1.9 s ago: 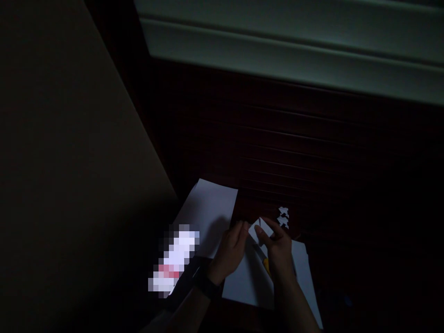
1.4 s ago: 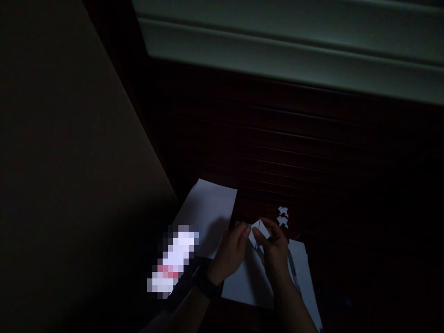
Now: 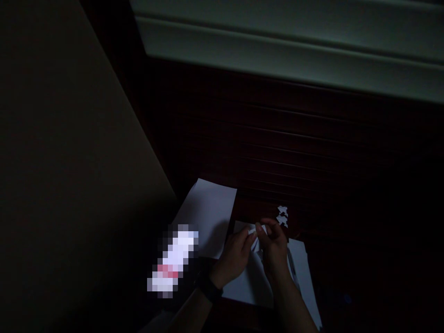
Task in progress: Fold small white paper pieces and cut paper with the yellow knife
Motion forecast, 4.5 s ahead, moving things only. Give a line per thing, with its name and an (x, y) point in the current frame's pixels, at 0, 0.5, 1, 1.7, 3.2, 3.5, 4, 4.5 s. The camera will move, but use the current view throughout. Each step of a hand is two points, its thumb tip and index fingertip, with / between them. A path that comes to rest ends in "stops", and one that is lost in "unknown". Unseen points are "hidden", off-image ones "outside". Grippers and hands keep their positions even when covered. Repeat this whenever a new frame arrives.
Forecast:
small folded white paper piece: (256, 235) (257, 235) (256, 235) (257, 229) (249, 231) (248, 231) (250, 228) (250, 235)
left hand: (255, 235)/(256, 245) (253, 232)/(255, 242) (254, 233)/(258, 241) (248, 227)/(249, 239) (248, 226)/(249, 224) (248, 228)/(249, 222) (248, 232)/(247, 212) (244, 224)/(248, 223)
right hand: (260, 227)/(263, 222) (259, 227)/(263, 222) (259, 227)/(268, 220) (252, 233)/(256, 223) (252, 236)/(256, 221) (255, 234)/(259, 219) (257, 229)/(260, 214) (253, 235)/(252, 229)

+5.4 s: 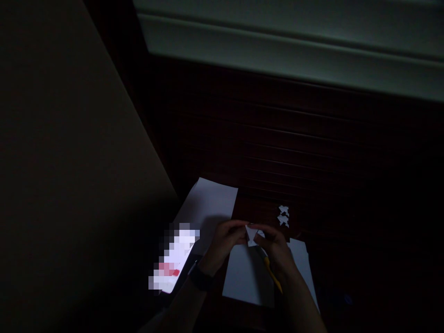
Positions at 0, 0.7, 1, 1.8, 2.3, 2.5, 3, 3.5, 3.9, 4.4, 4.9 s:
left hand: (248, 228)/(250, 224) (249, 229)/(250, 225) (251, 234)/(251, 226) (248, 226)/(249, 227) (250, 227)/(252, 229) (250, 227)/(251, 228) (249, 227)/(251, 227) (248, 223)/(249, 222) (253, 233)/(254, 221) (250, 230)/(252, 227) (250, 230)/(256, 232)
right hand: (256, 234)/(253, 224) (256, 233)/(253, 224) (254, 237)/(252, 229) (251, 238)/(247, 232) (249, 240)/(248, 237) (248, 242)/(249, 241) (249, 237)/(250, 236) (252, 233)/(251, 231) (256, 231)/(255, 232) (255, 230)/(257, 230) (257, 229)/(259, 227)

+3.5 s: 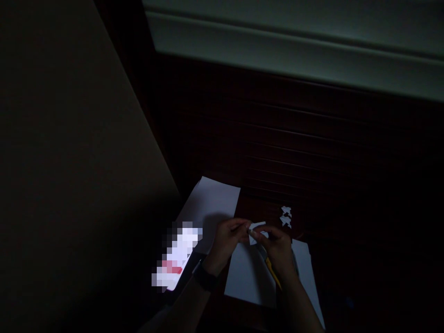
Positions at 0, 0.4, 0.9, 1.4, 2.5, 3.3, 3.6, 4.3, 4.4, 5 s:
left hand: (251, 224)/(252, 223) (257, 233)/(257, 222) (254, 230)/(256, 227) (254, 230)/(259, 233) (251, 225)/(253, 229) (255, 232)/(256, 241) (255, 231)/(256, 242) (261, 239)/(258, 241) (261, 238)/(258, 242) (262, 240)/(261, 247)
right hand: (255, 233)/(255, 232) (259, 231)/(258, 232) (259, 230)/(260, 230) (261, 229)/(262, 228) (257, 238)/(270, 211) (256, 239)/(260, 221) (256, 241)/(260, 222) (256, 243)/(261, 224) (255, 243)/(260, 224) (258, 245)/(258, 228)

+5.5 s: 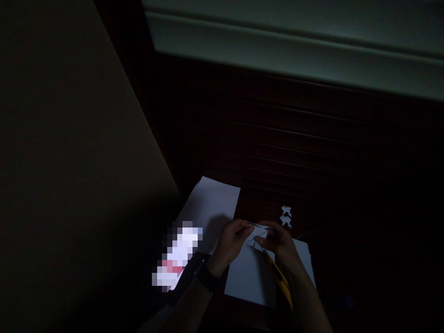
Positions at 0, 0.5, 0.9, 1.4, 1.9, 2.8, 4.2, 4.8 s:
small folded white paper piece: (257, 236) (256, 232) (256, 234) (249, 240) (250, 240) (251, 244) (253, 238) (252, 236)
right hand: (260, 237)/(262, 224) (256, 240)/(260, 225) (252, 242)/(256, 223) (262, 236)/(261, 223) (261, 246)/(259, 235) (256, 245)/(253, 243) (261, 229)/(259, 224) (261, 231)/(257, 229)

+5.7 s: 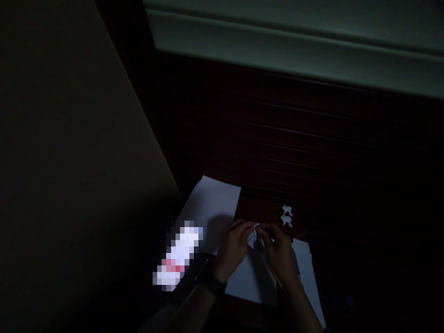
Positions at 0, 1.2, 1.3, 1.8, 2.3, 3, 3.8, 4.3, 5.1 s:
small folded white paper piece: (253, 237) (253, 239) (253, 239) (253, 237) (256, 248) (258, 247) (256, 243) stops
left hand: (252, 228)/(259, 227) (253, 233)/(258, 231) (253, 232)/(258, 230) (253, 229)/(256, 224) (254, 235)/(259, 230) (257, 237)/(258, 232) stops
right hand: (262, 229)/(259, 229) (266, 236)/(259, 235) (265, 235)/(258, 234) (263, 231)/(257, 227) (259, 241)/(258, 241) (262, 233)/(261, 238) (263, 232)/(261, 235) stops

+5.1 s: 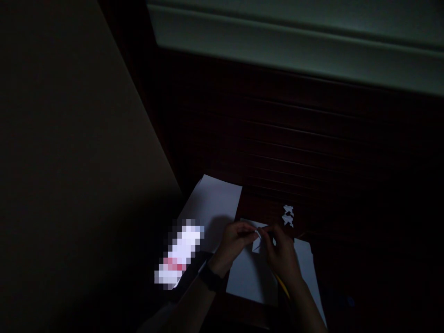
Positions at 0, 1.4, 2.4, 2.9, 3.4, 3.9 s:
left hand: (260, 235)/(259, 232) (258, 236)/(258, 234) (258, 230)/(263, 235) (256, 232)/(259, 238) (257, 237)/(262, 240) (263, 243)/(267, 245)
right hand: (266, 233)/(262, 234) (266, 234)/(261, 234) (267, 231)/(263, 234) (261, 238)/(261, 234) (260, 244)/(261, 228) (266, 248)/(258, 230)

